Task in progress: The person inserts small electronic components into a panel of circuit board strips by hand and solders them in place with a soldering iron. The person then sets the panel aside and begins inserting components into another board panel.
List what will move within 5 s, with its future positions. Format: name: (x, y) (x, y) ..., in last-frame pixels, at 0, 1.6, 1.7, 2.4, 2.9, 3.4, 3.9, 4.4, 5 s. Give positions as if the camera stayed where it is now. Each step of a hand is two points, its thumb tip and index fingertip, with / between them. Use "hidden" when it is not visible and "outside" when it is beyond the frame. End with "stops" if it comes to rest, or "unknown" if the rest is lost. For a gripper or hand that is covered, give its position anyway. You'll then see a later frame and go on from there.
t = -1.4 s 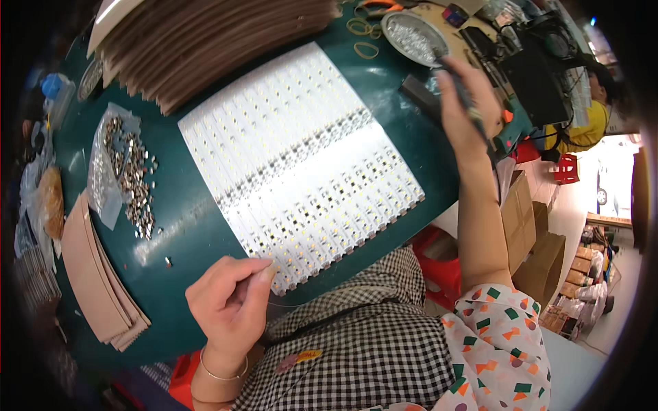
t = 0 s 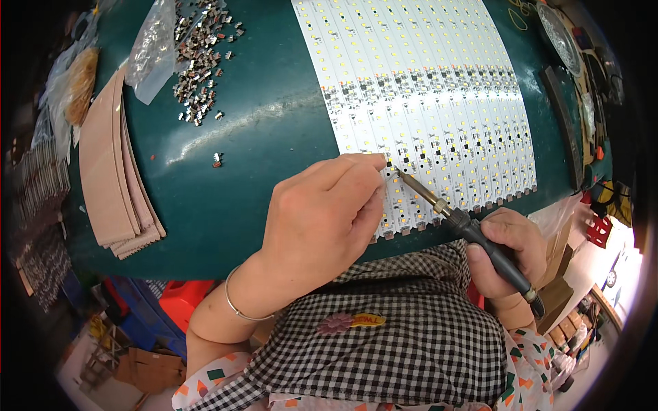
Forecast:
soldering iron: (468, 228) (463, 225) (464, 225) (585, 105) (463, 230) (448, 228) (440, 235) (589, 150) (590, 169)
left hand: (371, 187)/(376, 185) (370, 189)/(372, 188) (370, 188)/(372, 187) (369, 204)/(371, 200) (351, 191)/(352, 188) (355, 191)/(358, 187) (357, 190)/(360, 187) (359, 195)/(360, 190) (317, 191)/(309, 195)
right hand: (463, 245)/(486, 227) (463, 248)/(487, 226) (462, 250)/(486, 226) (571, 75)/(579, 67) (462, 255)/(494, 232) (447, 252)/(475, 229) (439, 261)/(467, 238) (583, 157)/(596, 148) (591, 182)/(600, 177)

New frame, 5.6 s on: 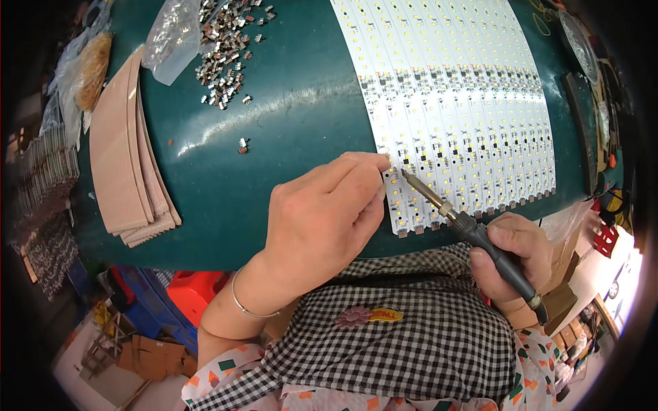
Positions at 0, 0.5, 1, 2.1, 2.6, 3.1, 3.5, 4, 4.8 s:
soldering iron: (470, 229) (463, 228) (459, 231) (614, 151) (608, 112) (602, 107) stops
white LED circuit panel with tan back: (461, 88) (461, 88) (461, 88) (461, 88) (461, 88) (460, 104) (565, 24) (454, 263) (457, 286)
thin solder wire: hidden hidden hidden hidden (366, 254) (348, 230) (370, 255) hidden hidden
left hand: (369, 187)/(370, 189) (375, 184)/(375, 185) (379, 182)/(382, 182) (380, 190)/(380, 190) (367, 184)/(368, 181) (366, 151)/(353, 141) (380, 147)/(356, 141) (310, 199)/(309, 197) (301, 201)/(297, 196)
right hand: (462, 253)/(494, 231) (454, 259)/(485, 229) (451, 263)/(486, 231) (622, 184)/(615, 168) (612, 123)/(599, 101) (537, 134)/(535, 126) (605, 134)/(607, 126) (533, 190)/(548, 170) (543, 197)/(551, 169)

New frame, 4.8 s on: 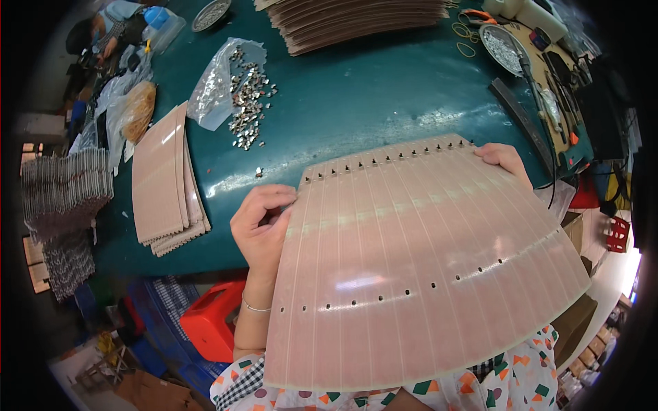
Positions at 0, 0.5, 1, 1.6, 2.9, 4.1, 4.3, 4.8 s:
white LED circuit panel with tan back: (411, 257) (407, 256) (379, 219) (430, 124) (446, 193) (451, 202) (447, 191) hidden
left hand: (294, 206)/(291, 199) (297, 203)/(293, 193) (265, 173)/(253, 165) (398, 254)/(442, 239) (316, 202)/(318, 200) (314, 247)/(288, 233) (314, 218)/(297, 203) (114, 302)/(113, 290)
right hand: (478, 180)/(482, 158) (475, 177)/(481, 159) (459, 134)/(463, 115) (497, 149)/(504, 133) (514, 168)/(510, 137) (512, 184)/(499, 142) (504, 175)/(497, 147) unknown

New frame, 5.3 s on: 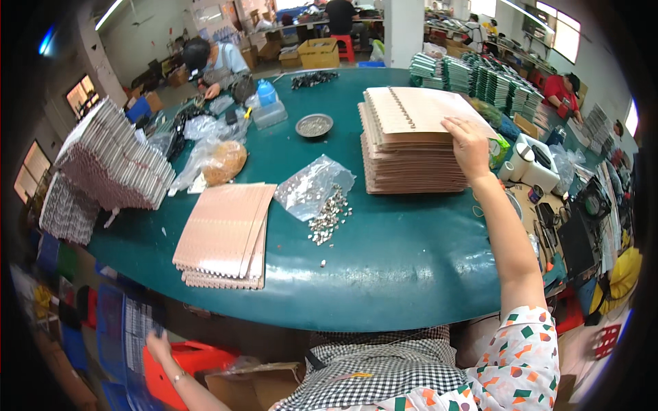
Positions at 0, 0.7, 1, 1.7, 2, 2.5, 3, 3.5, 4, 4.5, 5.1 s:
white LED circuit panel with tan back: (424, 111) (413, 124) (413, 124) (413, 124) hidden hidden hidden hidden hidden hidden hidden
tan circuit board panel: (221, 228) (222, 228) (225, 248) (435, 258) (431, 250) stops
small metal switch component: (323, 264) (323, 264) (323, 264) (319, 264) (327, 268) (428, 298) (465, 270) (477, 274) (475, 274) hidden hidden
small metal switch component: (324, 261) (324, 261) (324, 261) (324, 261) (324, 261) (324, 261) (324, 261) (313, 264) (312, 259) (423, 282) (435, 290)
left hand: (164, 333)/(154, 332) (191, 253)/(177, 251) (163, 275)/(168, 266) (317, 271)/(315, 260) (327, 275)/(323, 266) (421, 306)/(428, 303) (394, 295)/(397, 281) (309, 269)/(307, 262) (307, 258)/(306, 258) (415, 281)/(418, 282) (431, 293)/(420, 275)
right hand: (455, 134)/(446, 123) (447, 204)/(435, 191) (398, 285)/(386, 275) (480, 273)/(481, 257) (480, 269)/(487, 249) (425, 313)/(431, 301) (469, 280)/(470, 277) (482, 277)/(482, 273) (480, 278)/(480, 274) (458, 281)/(457, 273) (437, 298)/(437, 288)

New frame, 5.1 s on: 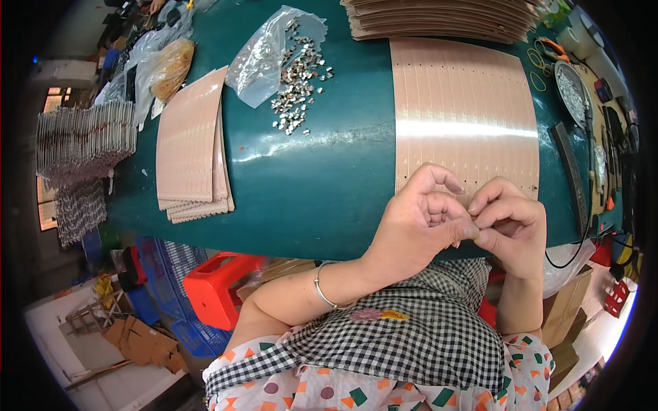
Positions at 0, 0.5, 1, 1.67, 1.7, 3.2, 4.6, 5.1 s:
small metal switch component: (474, 223) (534, 180) (528, 185) hidden hidden hidden hidden hidden
small metal switch component: hidden hidden (320, 136) (414, 185) (423, 193) hidden hidden hidden
small metal switch component: hidden hidden hidden hidden hidden (392, 192) (514, 184) (513, 184)
small metal switch component: hidden hidden hidden hidden hidden (319, 157) (305, 164) (402, 195)
left hand: (466, 224)/(452, 187) (290, 133)/(285, 113) (306, 140)/(300, 131) (395, 175)/(393, 160) (412, 186)/(410, 166) (383, 188)/(388, 179) (295, 165)/(291, 159) (382, 199)/(391, 186)
right hand: (474, 235)/(476, 219) (539, 189)/(541, 184) (532, 191)/(536, 185) (497, 206)/(499, 193) (482, 209)/(482, 198) (519, 191)/(525, 184) (517, 187)/(521, 183) (523, 189)/(527, 176)

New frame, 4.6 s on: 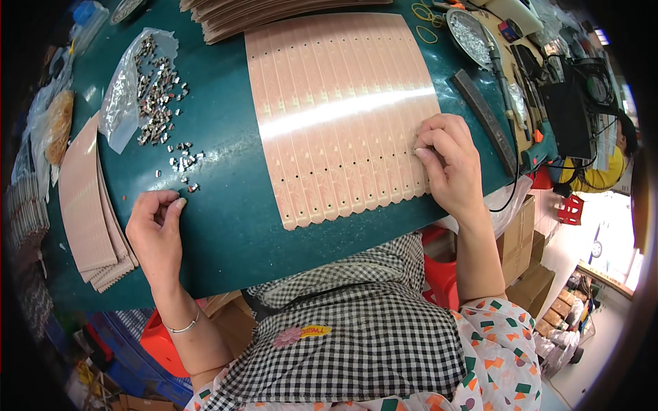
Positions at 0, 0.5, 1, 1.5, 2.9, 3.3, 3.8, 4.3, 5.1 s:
small metal switch component: (181, 199) (256, 222) (319, 237) (401, 150) hidden hidden hidden hidden hidden
small metal switch component: (193, 187) (193, 187) (193, 187) (202, 188) (307, 211) (390, 155) (399, 151) (393, 153) hidden
small metal switch component: hidden hidden hidden hidden (170, 211) (177, 206) (183, 201) (189, 202) (305, 229)
left hand: (176, 201)/(171, 197) (259, 217)/(263, 200) (330, 233)/(336, 213) (198, 195)/(191, 183) (296, 208)/(294, 189) (207, 200)/(198, 190) (182, 204)/(173, 200) (187, 201)/(185, 198) (305, 218)/(310, 217)
right hand: (420, 150)/(424, 145) (427, 151)/(429, 137) (344, 226)/(346, 223) (410, 153)/(411, 146) (318, 229)/(322, 214) (399, 154)/(400, 150) (405, 153)/(409, 148) (402, 155)/(404, 149) (341, 225)/(343, 214)

